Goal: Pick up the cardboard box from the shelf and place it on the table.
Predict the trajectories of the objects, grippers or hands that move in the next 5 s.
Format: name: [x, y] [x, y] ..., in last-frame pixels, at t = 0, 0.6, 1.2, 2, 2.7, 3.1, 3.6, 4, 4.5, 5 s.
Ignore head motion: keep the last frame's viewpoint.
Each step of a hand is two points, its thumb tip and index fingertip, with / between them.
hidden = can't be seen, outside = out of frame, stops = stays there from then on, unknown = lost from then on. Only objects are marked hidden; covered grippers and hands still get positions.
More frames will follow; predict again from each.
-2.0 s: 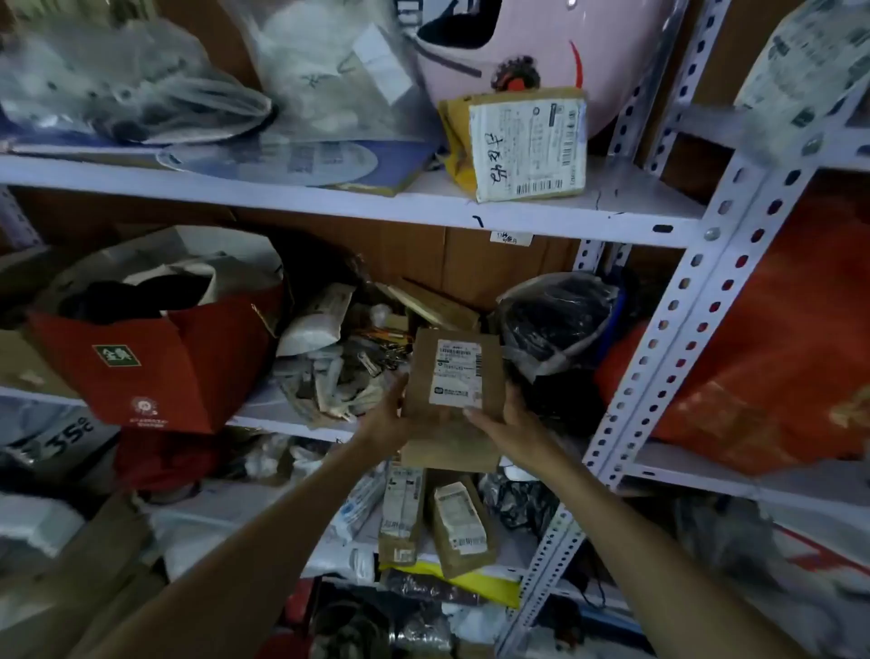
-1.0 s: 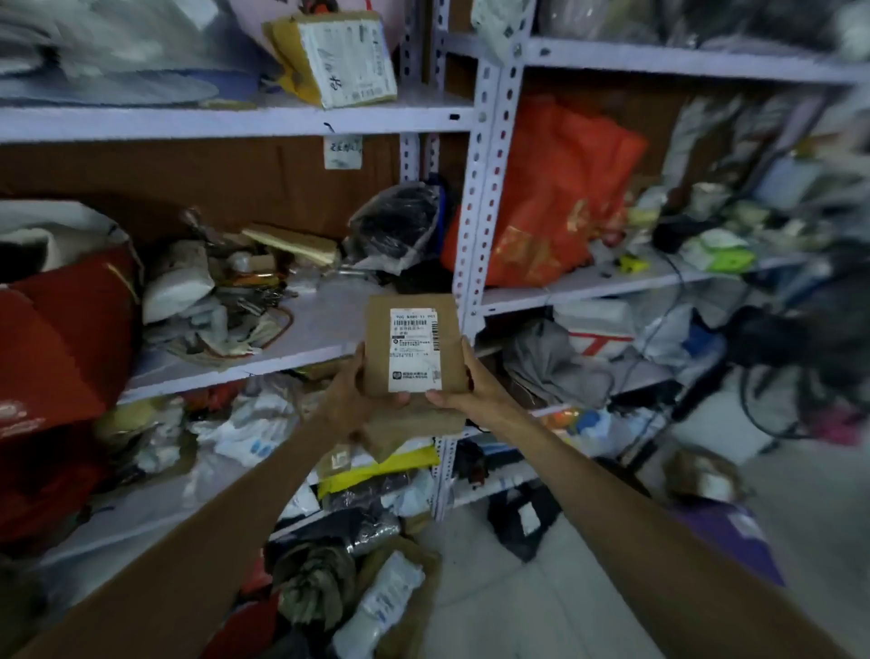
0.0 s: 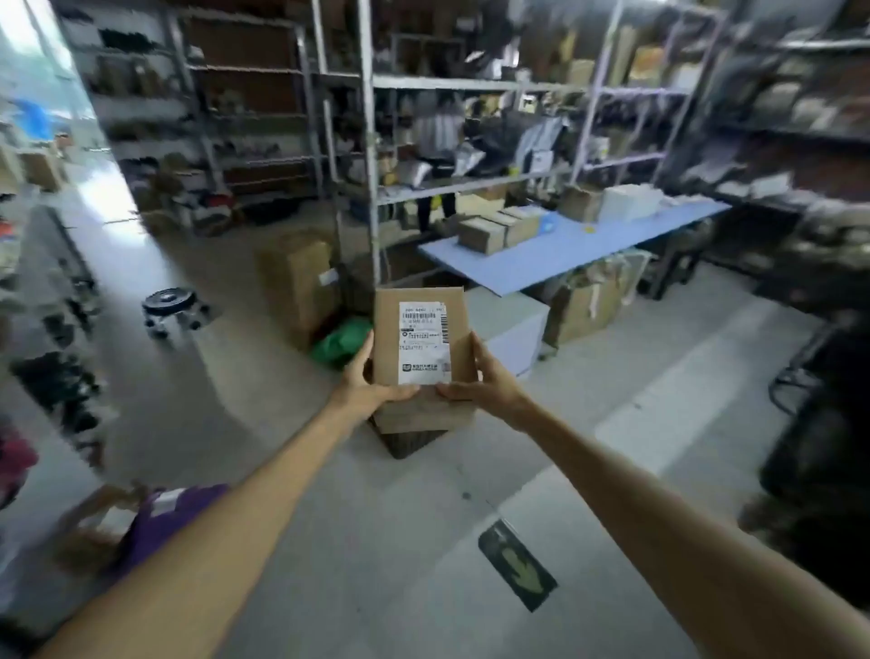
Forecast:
brown cardboard box with white shipping label: [423, 355] [619, 413] [683, 332] [676, 259] [672, 223] [653, 198] [612, 198] [589, 198] [571, 215] [572, 217]
left hand: [420, 393]/[374, 335] [595, 442]/[582, 367] [666, 351]/[643, 301] [665, 272]/[653, 246] [670, 231]/[653, 215] [650, 207]/[631, 194] [613, 204]/[591, 195] [593, 205]/[573, 197] [580, 220]/[555, 219] [577, 222]/[558, 222]
right hand: [432, 388]/[468, 331] [623, 454]/[669, 421] [684, 357]/[718, 332] [679, 274]/[696, 258] [676, 236]/[683, 223] [658, 208]/[663, 196] [620, 204]/[616, 196] [600, 200]/[588, 197] [582, 221]/[575, 215] [581, 219]/[575, 216]

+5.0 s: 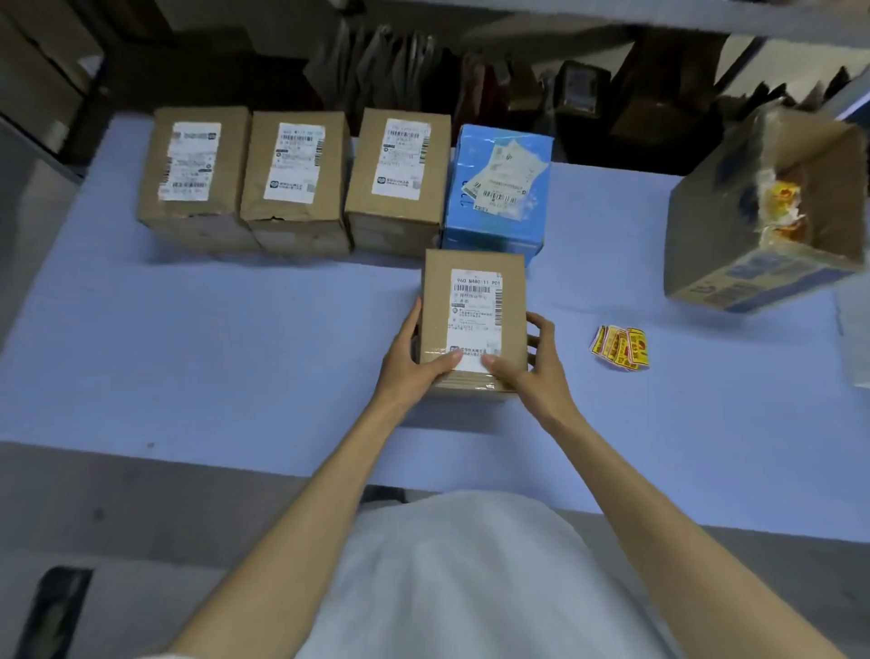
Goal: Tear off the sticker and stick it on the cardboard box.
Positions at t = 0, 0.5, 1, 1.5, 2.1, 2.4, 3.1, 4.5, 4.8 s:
yellow and red fragile sticker: [633, 349] [633, 349] [632, 344] [611, 349] [494, 322] [465, 341] [495, 348] [505, 317] [485, 331]
left hand: [460, 357]/[422, 300] [463, 354]/[423, 296] [457, 356]/[424, 300] [457, 355]/[423, 299] [495, 317]/[493, 306] [467, 334]/[483, 309] [485, 341]/[483, 331] [478, 330]/[485, 332] [480, 331]/[488, 332]
right hand: [483, 358]/[520, 314] [488, 353]/[520, 308] [624, 364]/[639, 350] [602, 367]/[616, 364] [505, 315]/[494, 306] [484, 330]/[484, 299] [506, 338]/[504, 338] [519, 309]/[526, 298] [492, 334]/[489, 330]

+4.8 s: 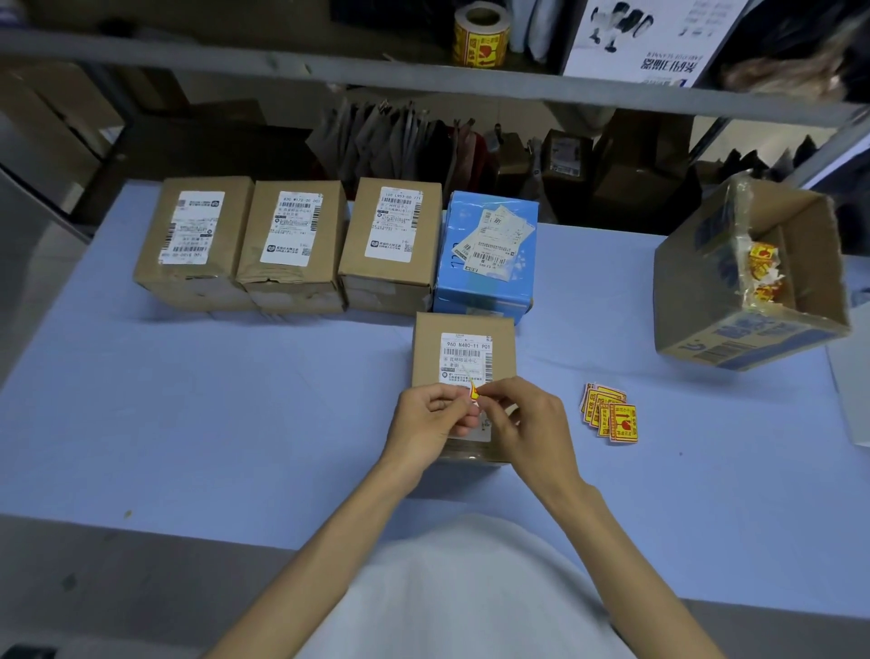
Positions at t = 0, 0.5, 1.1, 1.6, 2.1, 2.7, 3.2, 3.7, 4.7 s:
yellow and red fragile sticker: [474, 395] [473, 397] [475, 397] [477, 407] [470, 408] [469, 384] [431, 390] [448, 358] [480, 370]
white sticker backing paper: hidden hidden hidden hidden hidden [477, 403] [497, 380] [484, 380] hidden
left hand: [468, 396]/[476, 397] [467, 400]/[474, 400] [468, 399]/[472, 399] [470, 397]/[476, 401] [472, 387]/[472, 399] [464, 383]/[454, 399] [413, 375]/[423, 376] [422, 395]/[453, 356] [459, 369]/[465, 372]
right hand: [481, 399]/[478, 395] [484, 399]/[476, 397] [483, 397]/[478, 394] [483, 395]/[479, 401] [480, 393]/[472, 400] [488, 389]/[483, 399] [526, 373]/[517, 377] [512, 369]/[503, 375] [494, 370]/[494, 374]

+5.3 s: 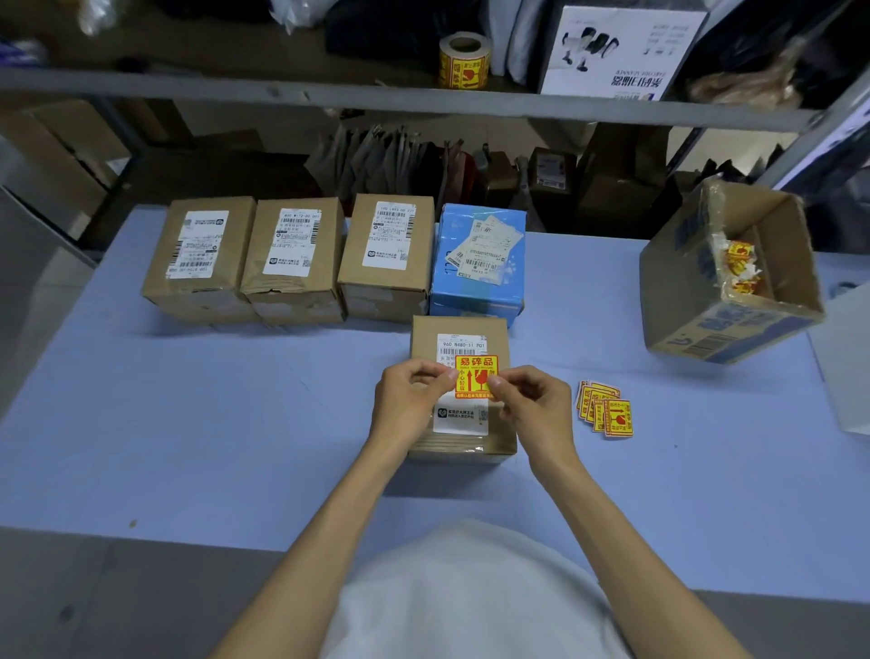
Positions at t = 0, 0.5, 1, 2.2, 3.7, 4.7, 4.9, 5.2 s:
yellow and red fragile sticker: [476, 376] [482, 381] [478, 396] stops
white sticker backing paper: hidden hidden hidden hidden [451, 306] [500, 285] [524, 283] [582, 293]
left hand: [455, 367]/[452, 372] [468, 381]/[462, 384] [467, 396]/[448, 393] [464, 398]/[462, 381] [448, 294]/[457, 292] [497, 283]/[506, 293] [518, 276]/[524, 291] [578, 286]/[580, 304]
right hand: [491, 375]/[489, 380] [498, 384]/[496, 377] [497, 404]/[514, 394] [503, 397]/[499, 385] [464, 308]/[457, 299] [505, 277]/[502, 280] [534, 274]/[528, 273] [587, 299]/[581, 294]

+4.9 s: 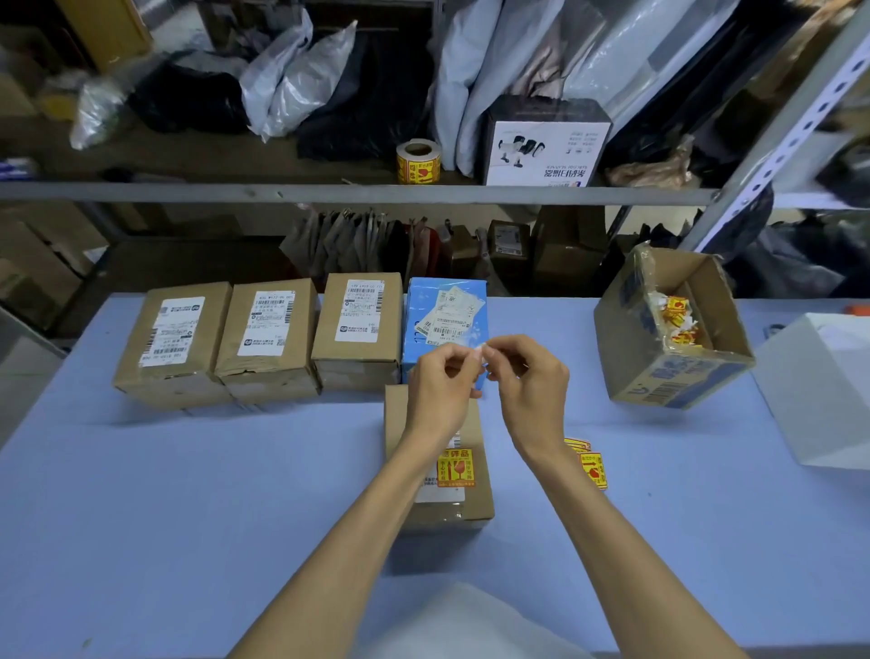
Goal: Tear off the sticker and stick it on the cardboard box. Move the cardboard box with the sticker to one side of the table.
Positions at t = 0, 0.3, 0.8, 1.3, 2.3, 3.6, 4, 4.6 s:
brown cardboard box with white shipping label: [439, 458] [439, 458] [439, 458] [439, 458] [437, 457] [546, 324] stops
yellow and red fragile sticker: [455, 467] [455, 467] [455, 467] [455, 467] [455, 476] [564, 332] [565, 320] [569, 325]
white sticker backing paper: [483, 353] [535, 358] [703, 303] hidden hidden hidden hidden hidden
blue package with white labels: [446, 321] [446, 321] [446, 321] [446, 321] [446, 321] [446, 321] [446, 325] [456, 359]
left hand: [476, 348]/[483, 360] [531, 352]/[535, 369] [657, 310]/[654, 297] [600, 293]/[592, 284] [418, 471]/[388, 420] [539, 326]/[518, 303] [469, 309]/[457, 289] [441, 361]/[417, 328]
right hand: [490, 345]/[485, 344] [540, 364]/[535, 359] [719, 308]/[708, 308] [662, 293]/[649, 291] [452, 462]/[470, 414] [572, 322]/[586, 305] [557, 303]/[563, 290] [471, 377]/[489, 348]

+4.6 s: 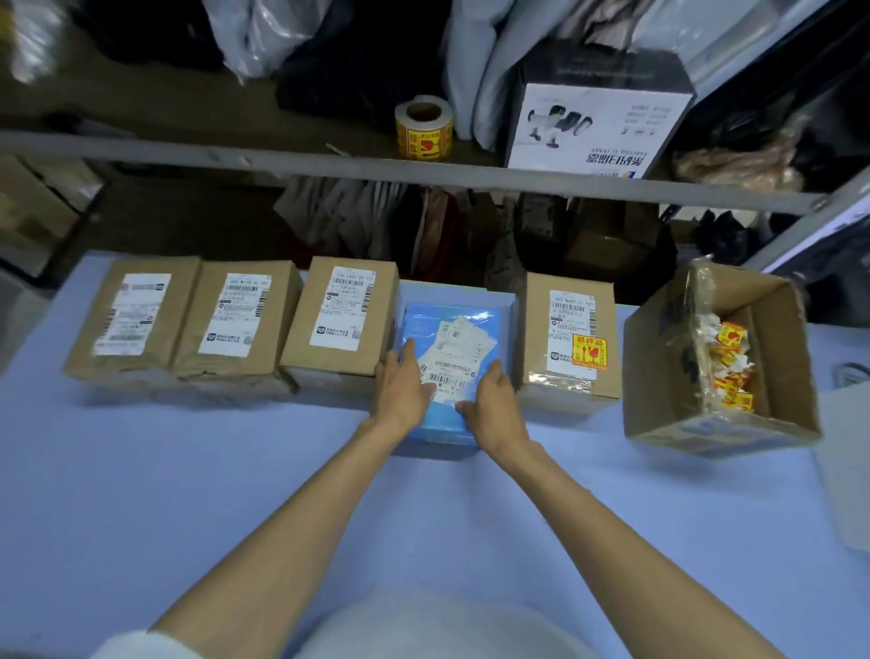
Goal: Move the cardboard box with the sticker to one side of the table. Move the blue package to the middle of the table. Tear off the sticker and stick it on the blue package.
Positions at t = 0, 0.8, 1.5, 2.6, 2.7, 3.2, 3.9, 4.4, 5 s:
blue package with white labels: [450, 374] [428, 500] [428, 503] [429, 499] [428, 500] [428, 503] [421, 528] stops
yellow and red fragile sticker: [589, 524] [589, 524] [589, 524] [584, 535] [593, 527] [598, 531] [415, 488] [447, 475] [451, 463]
left hand: [429, 380]/[406, 336] [394, 509]/[373, 460] [401, 502]/[377, 464] [398, 496]/[374, 462] [398, 496]/[373, 462] [398, 501]/[373, 463] [400, 474]/[395, 474] [422, 466]/[422, 465] [427, 480]/[426, 484]
right hand: [462, 403]/[489, 369] [450, 521]/[476, 478] [456, 520]/[477, 481] [571, 525]/[604, 526] [576, 522]/[600, 522] [573, 520]/[592, 525] [424, 491]/[434, 494] [456, 471]/[464, 464] [446, 465]/[475, 449]

